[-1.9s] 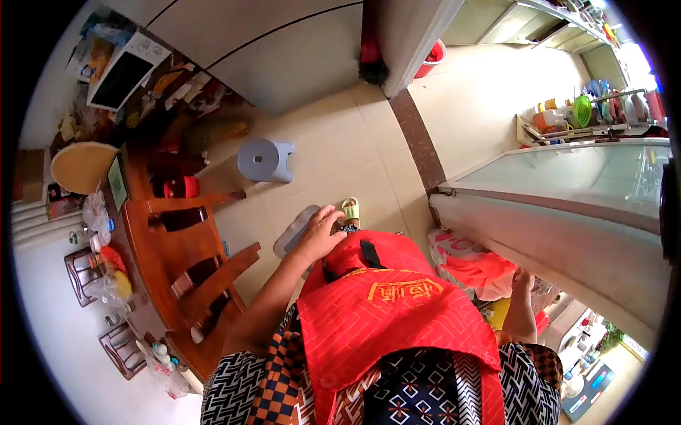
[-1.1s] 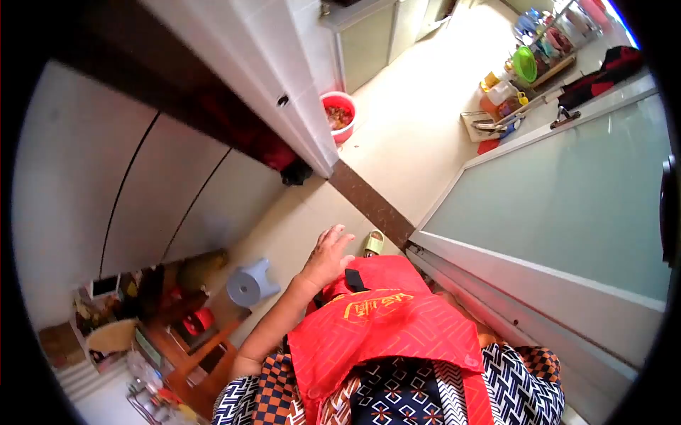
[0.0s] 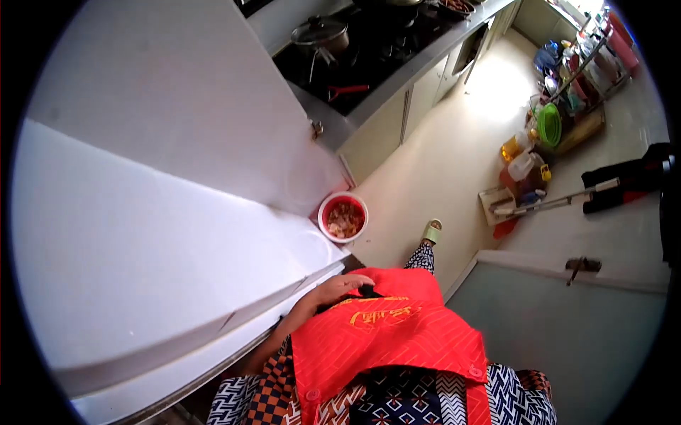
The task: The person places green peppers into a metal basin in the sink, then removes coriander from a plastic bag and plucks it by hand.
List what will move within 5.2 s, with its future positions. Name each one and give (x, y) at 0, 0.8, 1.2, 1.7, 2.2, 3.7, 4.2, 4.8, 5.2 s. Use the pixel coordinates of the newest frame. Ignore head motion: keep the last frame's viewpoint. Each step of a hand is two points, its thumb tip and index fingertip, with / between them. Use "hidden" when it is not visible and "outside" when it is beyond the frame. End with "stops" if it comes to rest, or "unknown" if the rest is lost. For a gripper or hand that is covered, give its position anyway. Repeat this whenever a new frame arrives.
left hand: (361, 283)/(372, 284) (484, 146)/(484, 153) (495, 101)/(494, 104) (503, 67)/(503, 70) (528, 47)/(526, 49) (535, 5)/(534, 6) outside outside outside
right hand: (465, 311)/(462, 312) (530, 202)/(528, 203) (528, 173)/(526, 174) (532, 72)/(528, 73) (552, 50)/(549, 51) (535, 1)/(531, 2) outside outside outside

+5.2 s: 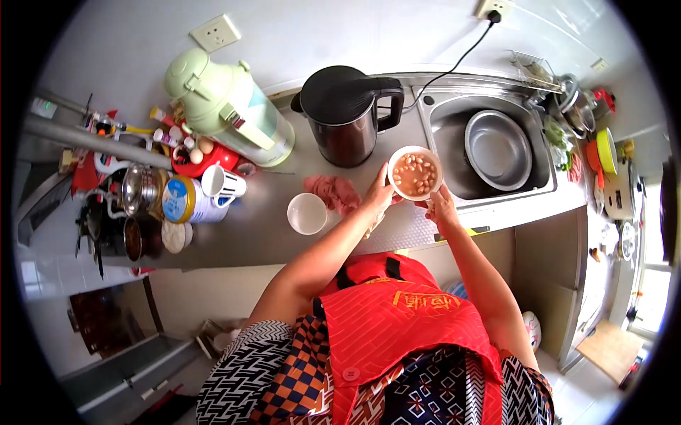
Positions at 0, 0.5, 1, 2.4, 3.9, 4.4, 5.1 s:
white bowl of soaking peanuts: (415, 173) (378, 189) (346, 197) (294, 191) stops
crumpled stained tissue: (375, 224) (375, 224) (375, 224) (323, 239) (175, 290) (133, 279) (116, 240)
left hand: (397, 184)/(390, 161) (366, 211)/(351, 191) (334, 223)/(317, 202) (308, 241)/(303, 235) (174, 289)/(172, 287) (130, 280)/(133, 277) (112, 246)/(115, 240)
right hand: (432, 191)/(429, 180) (405, 201)/(398, 189) (369, 206)/(364, 191) (318, 235)/(315, 230) (169, 293)/(166, 287) (127, 283)/(129, 281) (109, 251)/(113, 243)

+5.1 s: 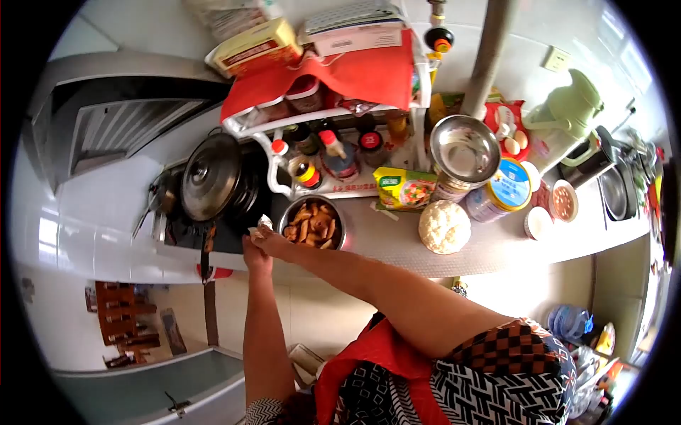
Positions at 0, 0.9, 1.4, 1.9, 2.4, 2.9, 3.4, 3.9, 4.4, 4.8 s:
left hand: (247, 236)/(254, 227) (511, 278)/(510, 261) (597, 303)/(594, 296) (616, 272)/(612, 270) (627, 254)/(624, 253) (638, 254)/(636, 252) (644, 234)/(642, 231) (644, 225)/(643, 219) (646, 208)/(648, 196) (649, 207)/(653, 199)
right hand: (250, 241)/(252, 231) (525, 274)/(516, 261) (601, 307)/(599, 298) (616, 275)/(612, 269) (625, 256)/(623, 251) (638, 252)/(636, 248) (643, 232)/(641, 228) (646, 220)/(645, 218) (646, 207)/(647, 201) (649, 212)/(650, 208)

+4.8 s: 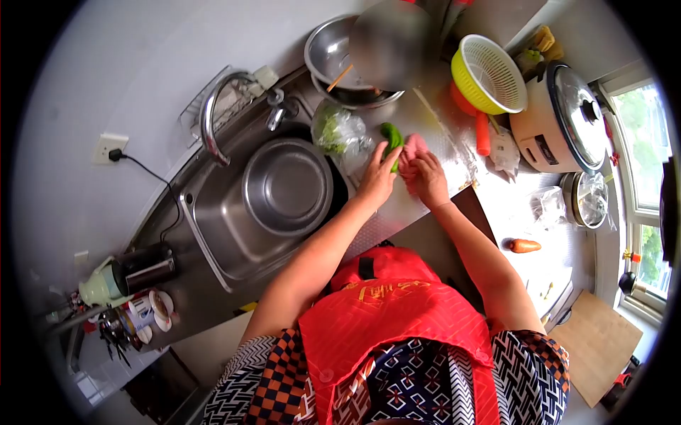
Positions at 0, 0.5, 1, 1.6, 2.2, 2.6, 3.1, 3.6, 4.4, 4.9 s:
pink cloth: (413, 159) (330, 253) (256, 302) (233, 308) (224, 301) stops
light green pepper: (393, 143) (311, 224) (223, 274) (203, 294) (234, 242) (235, 232) (228, 238) (245, 239) (253, 228) (277, 207)
wide shallow metal basin: (287, 186) (287, 186) (287, 186) (287, 186) (287, 187) (275, 193) (261, 200) (229, 212) (250, 201) (278, 192)
left hand: (393, 173)/(399, 147) (305, 263)/(304, 244) (231, 297)/(218, 284) (213, 310)/(200, 300) (241, 263)/(227, 249) (243, 250)/(228, 236) (235, 259)/(219, 244) (246, 252)/(235, 239) (237, 238)/(236, 228) (280, 219)/(271, 202)
right hand: (415, 173)/(414, 162) (344, 267)/(331, 261) (255, 310)/(246, 308) (219, 307)/(214, 304) (318, 182)/(322, 166) (303, 198)/(308, 188) (290, 200)/(294, 189) (258, 207)/(247, 184) (283, 200)/(280, 178) (314, 197)/(325, 181)

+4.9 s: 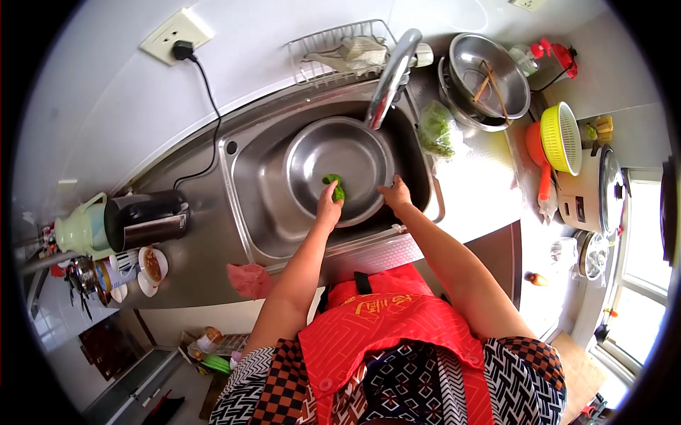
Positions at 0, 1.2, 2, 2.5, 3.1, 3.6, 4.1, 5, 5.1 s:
light green pepper: (335, 187) (350, 182) stops
dark green pepper: hidden hidden (450, 146) (457, 149) (447, 176) (346, 190) (353, 180) stops
clear plastic bag: (439, 132) (460, 137) (465, 209) (493, 187) (501, 184) (452, 186) (458, 189) (474, 184) (467, 183)
bunch of coriander: (435, 129) (446, 123) (468, 195) (483, 174) (487, 176) (463, 181) (464, 176) (468, 177) (462, 174)
left hand: (341, 201)/(336, 180) (445, 143)/(446, 135) (448, 229)/(458, 225) (460, 157)/(471, 148) (458, 185)/(461, 172) (349, 184)/(338, 172) (427, 182)/(427, 184) (473, 208)/(483, 193) (465, 211)/(465, 197)
right hand: (379, 188)/(392, 174) (483, 165)/(486, 156) (470, 227)/(478, 226) (491, 211)/(498, 199) (478, 205)/(480, 194) (424, 195)/(416, 186) (446, 204)/(446, 190) (487, 202)/(483, 188) (481, 187)/(479, 177)

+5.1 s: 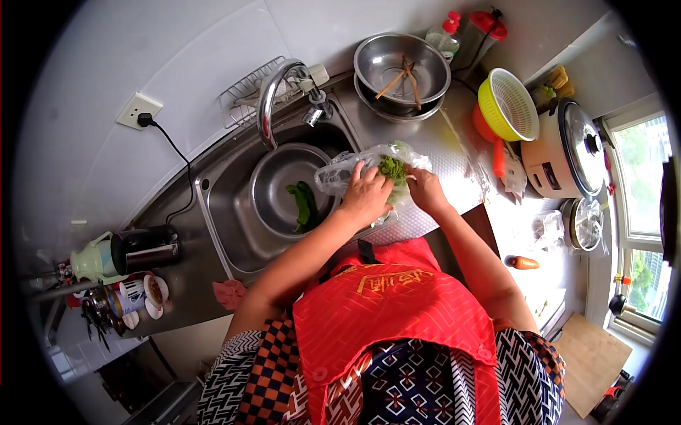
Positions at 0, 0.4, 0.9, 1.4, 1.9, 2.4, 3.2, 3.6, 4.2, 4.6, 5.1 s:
clear plastic bag: (375, 175) (424, 177) (421, 163) (436, 160) (418, 167) (446, 166) stops
bunch of coriander: (393, 170) (418, 177) (424, 166) (417, 168) (425, 155) (432, 160) (380, 160) (381, 163) (387, 200) (401, 195) (419, 218)
left hand: (389, 203)/(387, 190) (418, 230)/(421, 216) (408, 174)/(419, 132) (411, 153)/(423, 133) (409, 179)/(415, 161) (397, 152)/(402, 150) (369, 133)/(378, 130) (360, 134)/(367, 133) (393, 166)/(398, 170) (388, 180)/(388, 171) (372, 198)/(374, 186)
right hand: (410, 178)/(407, 169) (421, 155)/(416, 135) (457, 168)/(446, 162) (420, 152)/(418, 143) (452, 130)/(448, 126) (458, 129)/(455, 124) (436, 148)/(416, 159) (410, 172)/(408, 166) (413, 145)/(401, 133) (395, 156)/(387, 156) (378, 198)/(376, 199)

